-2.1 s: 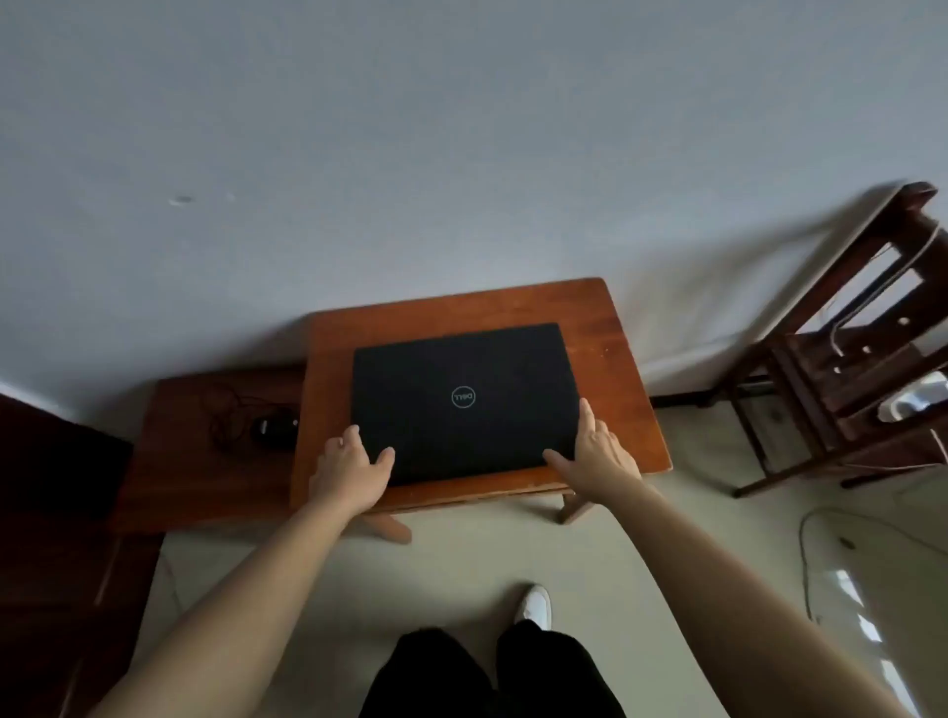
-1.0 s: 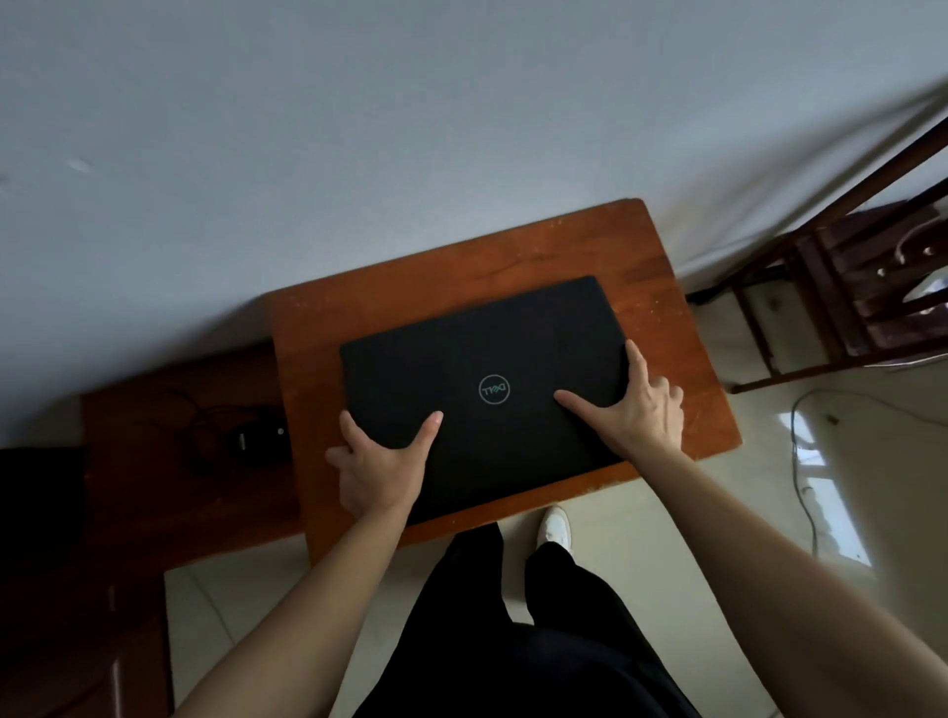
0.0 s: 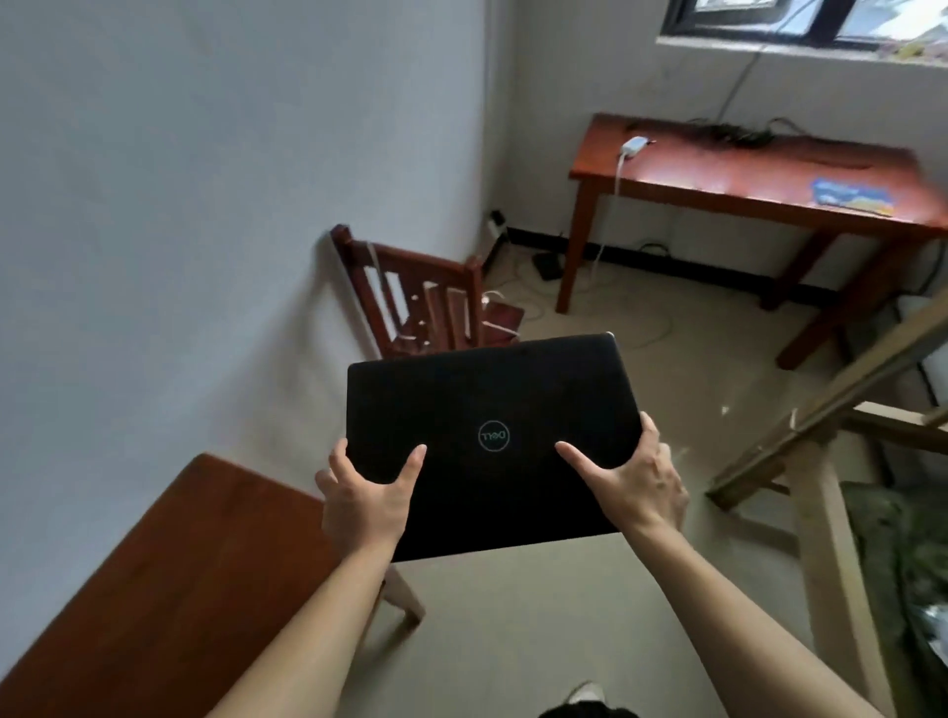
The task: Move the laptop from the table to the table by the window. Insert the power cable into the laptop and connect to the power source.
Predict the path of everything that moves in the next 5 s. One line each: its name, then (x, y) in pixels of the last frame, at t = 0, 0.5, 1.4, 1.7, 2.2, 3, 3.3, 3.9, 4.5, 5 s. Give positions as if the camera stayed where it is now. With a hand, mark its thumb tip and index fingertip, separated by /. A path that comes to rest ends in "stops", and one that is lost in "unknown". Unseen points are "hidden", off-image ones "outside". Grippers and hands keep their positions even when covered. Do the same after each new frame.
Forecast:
black Dell laptop: (493, 443) (685, 328) (737, 188) (767, 148) (769, 140) (749, 162) (747, 165) stops
left hand: (421, 449)/(351, 446) (576, 270)/(590, 296) (666, 143)/(671, 173) (699, 109)/(702, 137) (711, 97)/(708, 135) (701, 126)/(692, 154) (699, 129)/(692, 156) (708, 124)/(696, 156) (717, 126)/(707, 150) (719, 105)/(703, 116)
right hand: (567, 441)/(643, 414) (797, 315)/(767, 343) (850, 162)/(801, 205) (869, 121)/(826, 160) (851, 113)/(820, 146) (821, 132)/(799, 166) (818, 130)/(797, 172) (810, 133)/(792, 166) (811, 132)/(797, 169) (788, 132)/(784, 139)

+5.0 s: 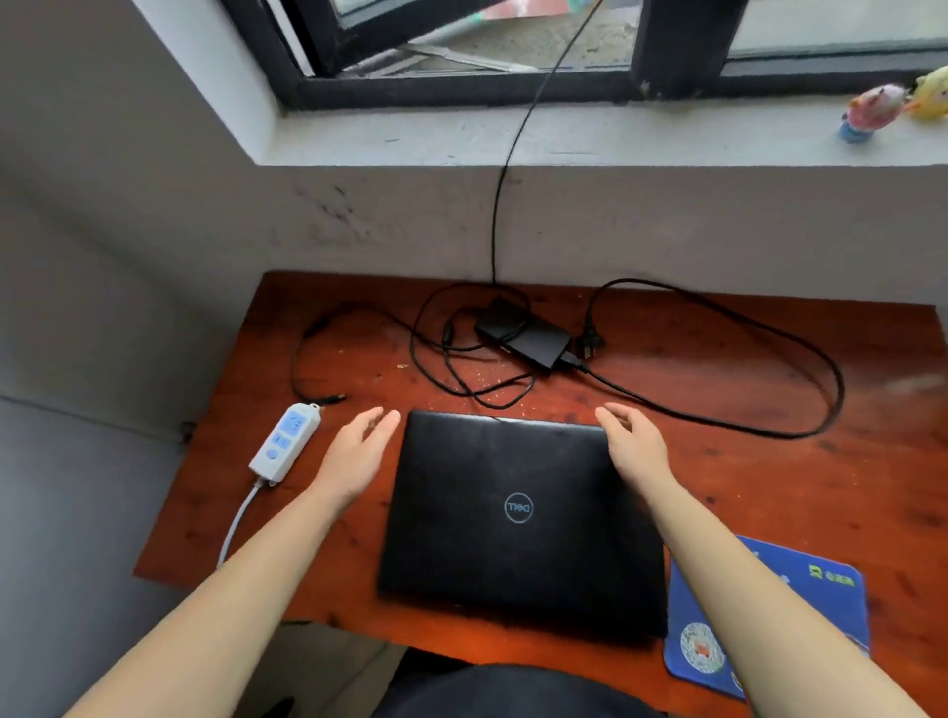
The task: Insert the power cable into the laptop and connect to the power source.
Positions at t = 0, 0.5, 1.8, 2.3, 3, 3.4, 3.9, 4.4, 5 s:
black charger cable with barrel connector: (314, 329) (314, 329) (339, 358) stops
left hand: (391, 411)/(382, 405) (336, 431)/(326, 395) (379, 436)/(392, 432) (387, 426)/(400, 421) (381, 424)/(386, 422) (380, 424)/(388, 424) (384, 423)/(389, 418) (392, 433)/(399, 404) (400, 423)/(398, 409)
right hand: (599, 412)/(600, 408) (440, 441)/(463, 410) (359, 515)/(435, 413) (360, 513)/(437, 413) (363, 512)/(439, 409) (364, 512)/(438, 408) (372, 516)/(440, 411) (477, 422)/(484, 415) (563, 332)/(626, 314)

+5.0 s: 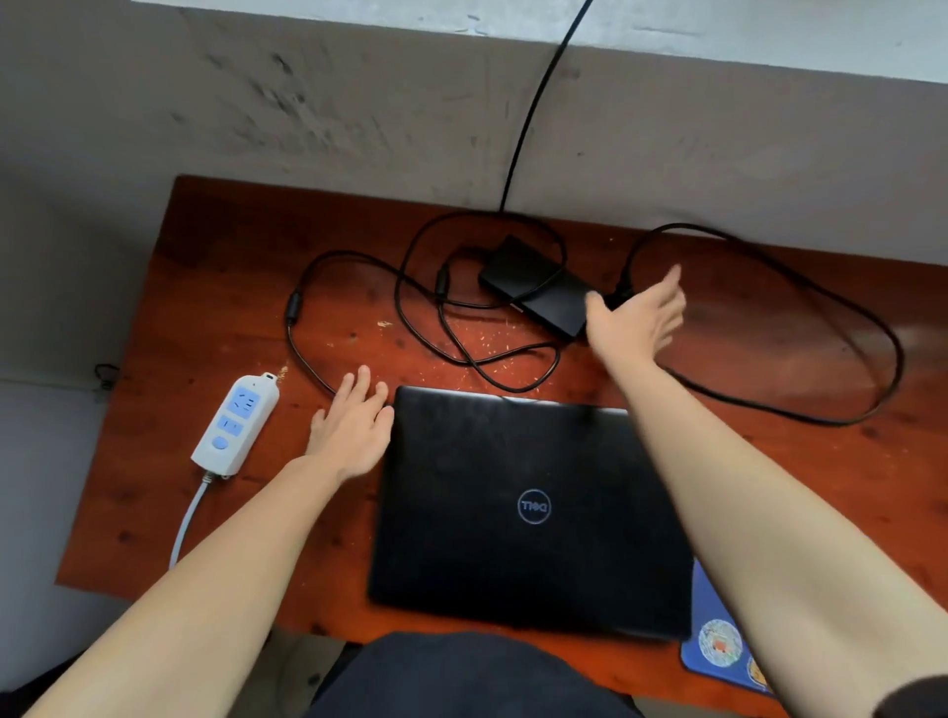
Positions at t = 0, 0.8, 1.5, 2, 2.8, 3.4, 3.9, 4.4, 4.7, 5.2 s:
black power cord with mains plug: (622, 295) (554, 442) (383, 428) (301, 417) (302, 427) (290, 423) (256, 425) (284, 416) (302, 403) (258, 423)
white and blue power strip: (235, 425) (235, 425) (235, 425) (236, 425) (261, 422) (241, 435) (227, 438) (239, 437) (232, 429) (196, 458)
left hand: (385, 403)/(379, 380) (412, 386)/(395, 375) (342, 456)/(355, 443) (186, 463)/(183, 469) (248, 469)/(213, 440) (214, 490)/(181, 463) (209, 491)/(157, 472) (213, 485)/(173, 461) (212, 487)/(199, 447) (152, 424)/(196, 478)
right hand: (594, 294)/(675, 274) (567, 410)/(559, 441) (426, 438)/(419, 437) (293, 454)/(316, 432) (300, 442)/(305, 424) (275, 456)/(285, 444) (229, 457)/(217, 461) (256, 448)/(241, 440) (260, 432)/(255, 463) (191, 443)/(185, 506)

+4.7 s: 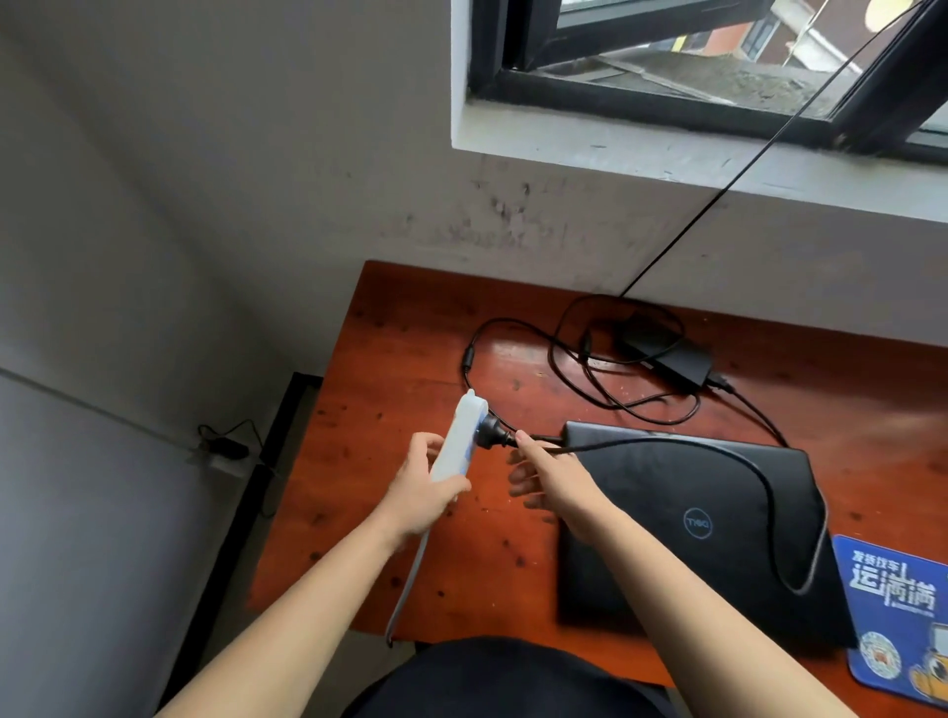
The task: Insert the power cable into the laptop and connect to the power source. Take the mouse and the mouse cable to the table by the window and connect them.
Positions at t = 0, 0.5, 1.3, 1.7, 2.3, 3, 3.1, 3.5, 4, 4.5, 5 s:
black power cord with mains plug: (492, 431) (476, 440) (476, 412) (493, 427) (448, 429) (448, 429) (448, 429) (448, 429) hidden hidden hidden
white and blue power strip: (458, 443) (444, 460) (448, 438) (468, 441) (421, 437) (434, 452) (434, 452) (434, 452) hidden hidden hidden
left hand: (470, 480)/(450, 450) (437, 421)/(466, 468) (439, 395)/(467, 448) (477, 456)/(466, 437) (429, 448)/(408, 445) (387, 395)/(341, 358) (382, 433)/(326, 398) outside unknown
right hand: (514, 433)/(504, 461) (501, 425)/(495, 476) (501, 417)/(490, 432) (525, 408)/(525, 430) (567, 454)/(560, 460) (539, 394)/(551, 348) (534, 407)/(545, 356) (360, 647)/(331, 556) unknown

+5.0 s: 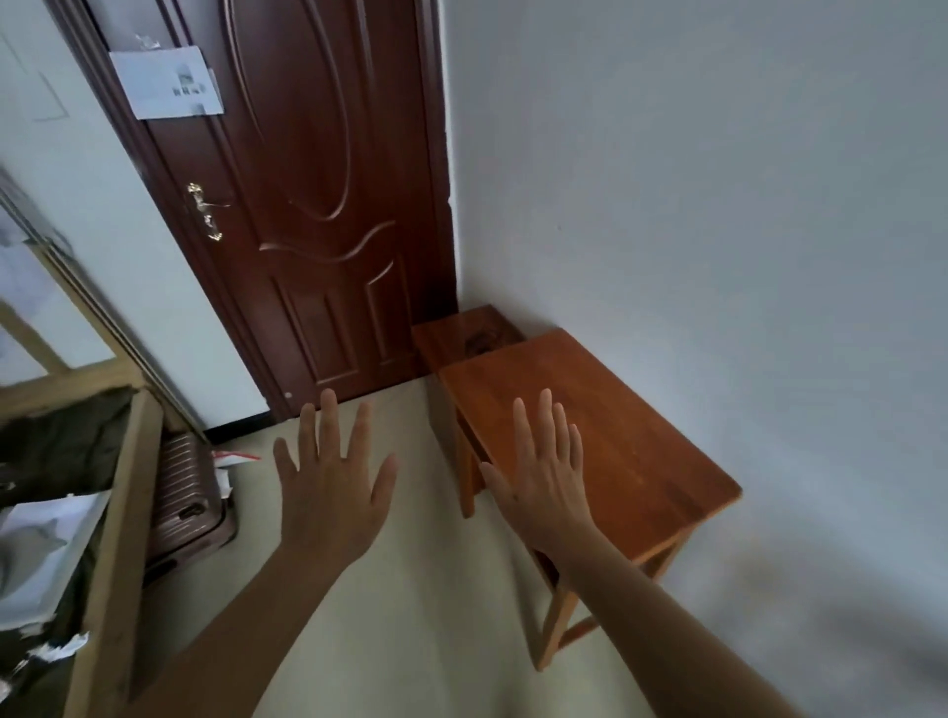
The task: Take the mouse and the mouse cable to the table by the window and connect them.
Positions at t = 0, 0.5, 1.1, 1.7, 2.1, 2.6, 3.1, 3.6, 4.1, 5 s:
black wired mouse: (481, 343) (481, 343) (481, 343) (481, 343) (477, 359) (458, 356) (429, 378) (357, 372) (231, 462) outside
left hand: (389, 459)/(359, 416) (348, 330)/(338, 307) (429, 275)/(429, 259) (477, 314)/(490, 305) (470, 341)/(480, 340) (485, 333)/(490, 333) (471, 361)/(478, 360) (432, 313)/(435, 319) (402, 363)/(402, 366) unknown
right hand: (487, 459)/(522, 402) (411, 339)/(435, 306) (478, 306)/(505, 287) (481, 346)/(507, 335) (470, 362)/(491, 360) (448, 357)/(465, 362) (420, 373)/(432, 386) (372, 368)/(367, 384) (262, 469)/(267, 484) unknown

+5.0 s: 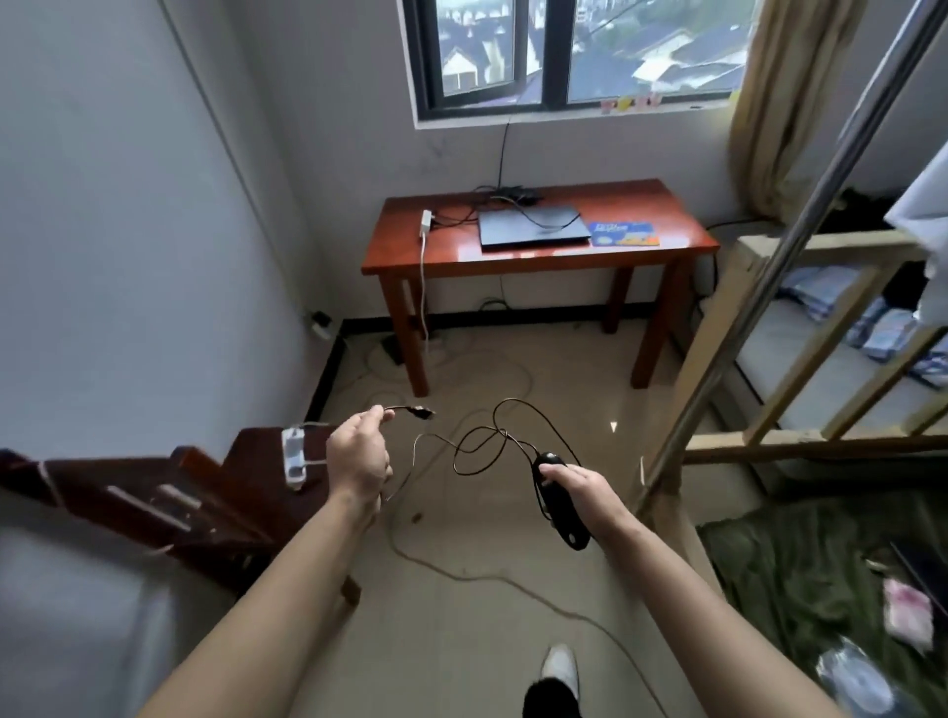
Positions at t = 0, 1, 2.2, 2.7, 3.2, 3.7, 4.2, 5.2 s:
black wired mouse: (561, 500) (585, 202) (627, 197) (618, 217) stops
left hand: (376, 409)/(392, 419) (493, 167)/(498, 165) (552, 159)/(560, 171) (550, 190)/(554, 192) (550, 193)/(553, 195) (544, 166)/(546, 167) (509, 125)/(512, 123) (473, 106)/(477, 108)
right hand: (540, 471)/(544, 489) (573, 195)/(577, 201) (615, 198)/(629, 201) (607, 219)/(624, 219) (609, 223)/(626, 230) (640, 171)/(634, 166) (655, 187)/(649, 183) (564, 175)/(574, 190)

